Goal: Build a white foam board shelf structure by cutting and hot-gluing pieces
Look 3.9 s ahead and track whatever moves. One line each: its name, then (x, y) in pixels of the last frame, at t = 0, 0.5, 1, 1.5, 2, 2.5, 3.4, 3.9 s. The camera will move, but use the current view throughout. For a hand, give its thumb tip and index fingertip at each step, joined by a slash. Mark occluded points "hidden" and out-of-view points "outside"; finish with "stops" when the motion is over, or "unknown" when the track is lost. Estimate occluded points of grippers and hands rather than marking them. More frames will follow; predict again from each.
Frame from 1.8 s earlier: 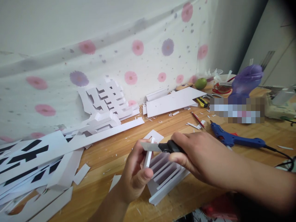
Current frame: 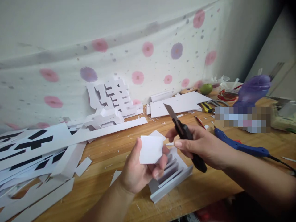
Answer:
black utility knife: (186, 137) (187, 136) (179, 143) (177, 147) (179, 148) (180, 150) (176, 147) (174, 143)
small square white foam board piece: (151, 150) (159, 152) (154, 145) (156, 141) (154, 142) (155, 145) (158, 151) (158, 150)
left hand: (139, 135)/(168, 152) (149, 140)/(175, 152) (151, 140)/(163, 148) (154, 145)/(162, 142) (163, 151)/(156, 139) (162, 156)/(155, 142) (167, 166)/(158, 149) (166, 163)/(157, 149)
right hand: (172, 142)/(168, 140) (170, 142)/(174, 146) (174, 150)/(177, 152) (170, 157)/(179, 157) (171, 157)/(181, 158) (173, 158)/(181, 158) (170, 153)/(177, 152) (168, 149)/(176, 149)

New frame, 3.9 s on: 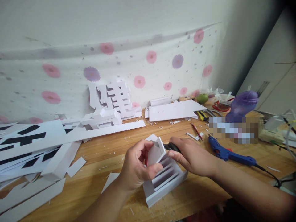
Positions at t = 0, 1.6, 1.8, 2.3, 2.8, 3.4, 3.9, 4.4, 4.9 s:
black utility knife: (172, 147) (186, 147) stops
small square white foam board piece: (156, 152) (132, 143) stops
thin white foam board strip: hidden hidden hidden (167, 154) (178, 166) (174, 164) (172, 165) stops
left hand: (164, 165)/(155, 152) (133, 145)/(131, 140) (137, 140)/(137, 135) (163, 157)/(166, 151) (166, 164)/(171, 169) (163, 164)/(168, 174) (164, 163)/(171, 173) (164, 164)/(168, 175) (165, 163)/(167, 175)
right hand: (166, 153)/(173, 153) (163, 127)/(164, 124) (163, 127)/(165, 126) (179, 154)/(176, 152) (186, 163)/(181, 164) (181, 167)/(179, 169) (180, 168)/(177, 170) (183, 171)/(177, 175) (185, 177)/(178, 179)

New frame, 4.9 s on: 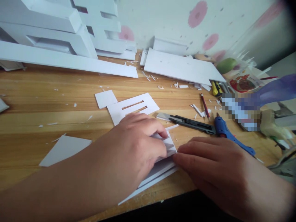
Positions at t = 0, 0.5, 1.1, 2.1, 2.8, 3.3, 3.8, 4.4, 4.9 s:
blue hot glue gun: (226, 131) (226, 131) (226, 131) (226, 131) (227, 135) (276, 173) (245, 166) stops
left hand: (164, 150)/(161, 167) (165, 148)/(158, 168) (161, 149)/(158, 169) (164, 151)/(165, 166) (163, 155)/(164, 164) (164, 153)/(166, 160) (165, 152)/(164, 159) stops
right hand: (187, 171)/(173, 169) (184, 167)/(172, 172) (183, 168)/(171, 168) (237, 139)/(225, 135) (238, 145)/(228, 130) (248, 180)/(238, 166) (227, 177)/(220, 167) (225, 176)/(219, 151) (224, 177)/(217, 157)

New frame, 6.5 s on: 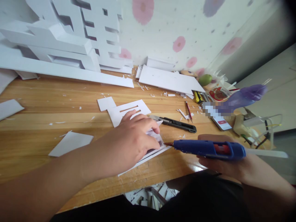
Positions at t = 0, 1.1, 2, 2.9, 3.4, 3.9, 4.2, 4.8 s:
blue hot glue gun: (210, 149) (211, 149) (215, 150) (256, 152) (213, 137) (209, 132) (206, 129) (206, 129)
left hand: (148, 141)/(159, 153) (147, 142)/(161, 143) (147, 141)/(161, 145) (149, 141)/(161, 145) (146, 139)/(161, 144) (148, 141)/(159, 147) stops
right hand: (200, 161)/(195, 154) (199, 159)/(201, 158) (204, 161)/(199, 154) (236, 161)/(228, 151) (221, 146)/(215, 135) (193, 140)/(188, 142) (166, 138)/(164, 142) (166, 139)/(161, 143)

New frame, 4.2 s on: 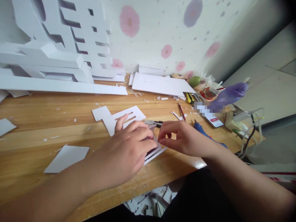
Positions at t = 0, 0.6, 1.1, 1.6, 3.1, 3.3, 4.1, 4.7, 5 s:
left hand: (144, 148)/(155, 152) (144, 148)/(156, 153) (144, 147)/(152, 154) (141, 149)/(151, 156) (138, 141)/(144, 155) (141, 141)/(144, 155) (141, 145)/(153, 152) (146, 148)/(153, 153) (146, 149)/(152, 152)
right hand: (161, 141)/(160, 146) (161, 142)/(157, 147) (162, 143)/(156, 147) (161, 143)/(158, 147) (159, 145)/(166, 145) (158, 144)/(166, 144) (164, 148)/(160, 142) (164, 149)/(161, 143) (164, 147)/(166, 148)

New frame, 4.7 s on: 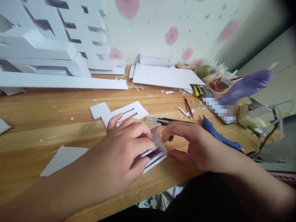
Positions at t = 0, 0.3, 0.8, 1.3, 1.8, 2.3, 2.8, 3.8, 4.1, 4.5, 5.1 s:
left hand: (148, 152)/(156, 157) (148, 153)/(155, 155) (147, 154)/(156, 155) (147, 153)/(156, 155) (141, 136)/(147, 140) (124, 114)/(126, 117) (124, 115)/(127, 118) (116, 115)/(116, 106) (103, 107)/(105, 103) (97, 111)/(104, 105) (98, 105)/(103, 101)
right hand: (170, 152)/(166, 146) (170, 150)/(171, 152) (167, 148)/(169, 153) (164, 148)/(161, 148) (193, 122)/(191, 123) (188, 132)/(187, 136) (169, 152)/(157, 149) (199, 106)/(201, 109) (223, 103)/(227, 111) (204, 116)/(205, 118) (185, 113)/(185, 109)

